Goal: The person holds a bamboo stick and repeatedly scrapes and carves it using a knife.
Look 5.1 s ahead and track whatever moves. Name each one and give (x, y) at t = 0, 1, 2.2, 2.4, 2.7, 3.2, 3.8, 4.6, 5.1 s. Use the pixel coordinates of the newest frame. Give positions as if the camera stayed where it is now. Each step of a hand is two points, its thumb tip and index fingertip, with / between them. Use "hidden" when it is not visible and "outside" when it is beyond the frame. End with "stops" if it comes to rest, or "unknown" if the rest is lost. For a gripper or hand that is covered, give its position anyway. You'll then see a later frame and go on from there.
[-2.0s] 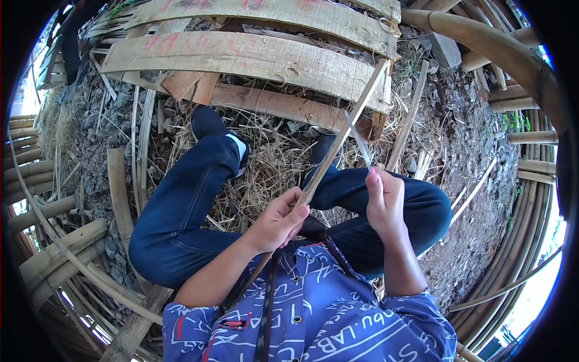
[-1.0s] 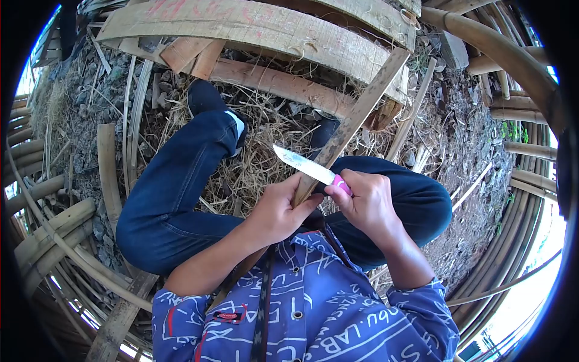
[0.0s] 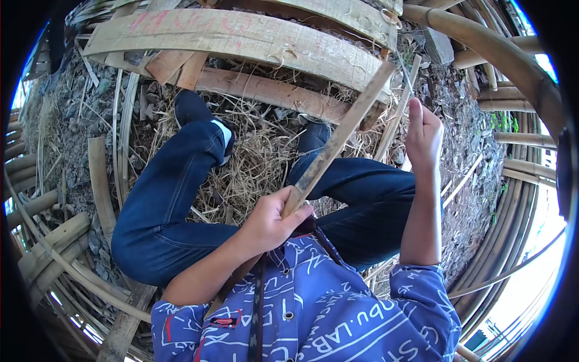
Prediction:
knife with pink handle: (412, 92) (397, 129) (320, 182) (321, 183) (321, 179) (393, 101) (376, 127) (456, 93) (394, 112)
left hand: (311, 207)/(306, 206) (309, 206)/(301, 203) (310, 213)/(304, 212) (309, 212)/(303, 209) (306, 210)/(297, 210) (314, 215)/(308, 214) (314, 220)/(306, 218) (307, 222)/(301, 221) (306, 211)/(294, 215)
right hand: (410, 99)/(406, 119) (405, 132)/(397, 166) (320, 194)/(346, 195) (320, 195)/(346, 196) (320, 190)/(345, 188) (394, 110)/(399, 129) (374, 138)/(386, 150) (454, 98)/(448, 113) (396, 126)/(398, 140)

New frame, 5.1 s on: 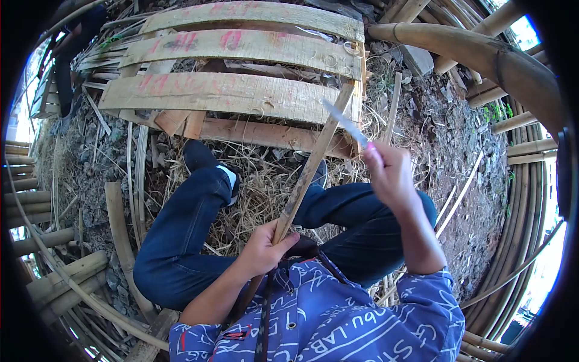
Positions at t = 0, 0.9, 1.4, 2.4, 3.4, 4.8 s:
flat bamboo stick: (296, 199) (304, 189) (321, 209) (297, 179) (304, 189) (298, 205)
knife with pink handle: (359, 137) (331, 164) (385, 103) (348, 135) (327, 157) (329, 181)
left hand: (299, 233)/(289, 238) (309, 228)/(298, 226) (318, 243)/(314, 234) (304, 229)/(283, 231) (309, 232)/(294, 233) (301, 226)/(296, 226)
right hand: (361, 148)/(369, 160) (335, 172)/(351, 180) (389, 111)/(391, 128) (353, 145)/(363, 152) (334, 166)/(351, 164) (329, 191)/(339, 198)

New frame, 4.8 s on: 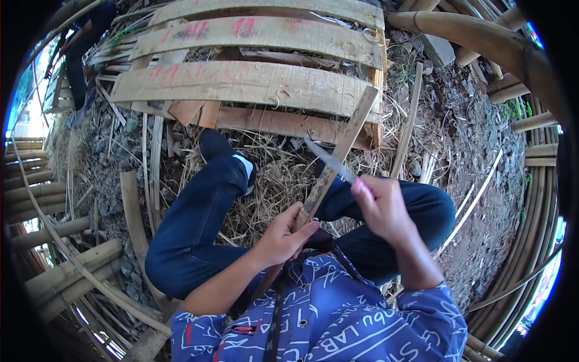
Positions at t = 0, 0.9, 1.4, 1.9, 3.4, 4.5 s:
flat bamboo stick: (314, 199) (316, 203) (309, 187) (302, 189) (311, 189) (315, 192)
knife with pink handle: (347, 176) (316, 210) (312, 196) (351, 138) (349, 131) (371, 127)
right hand: (346, 187)/(357, 194) (313, 222)/(340, 220) (306, 209)/(336, 200) (347, 152)/(360, 164) (346, 142)/(360, 152) (363, 130)/(370, 145)

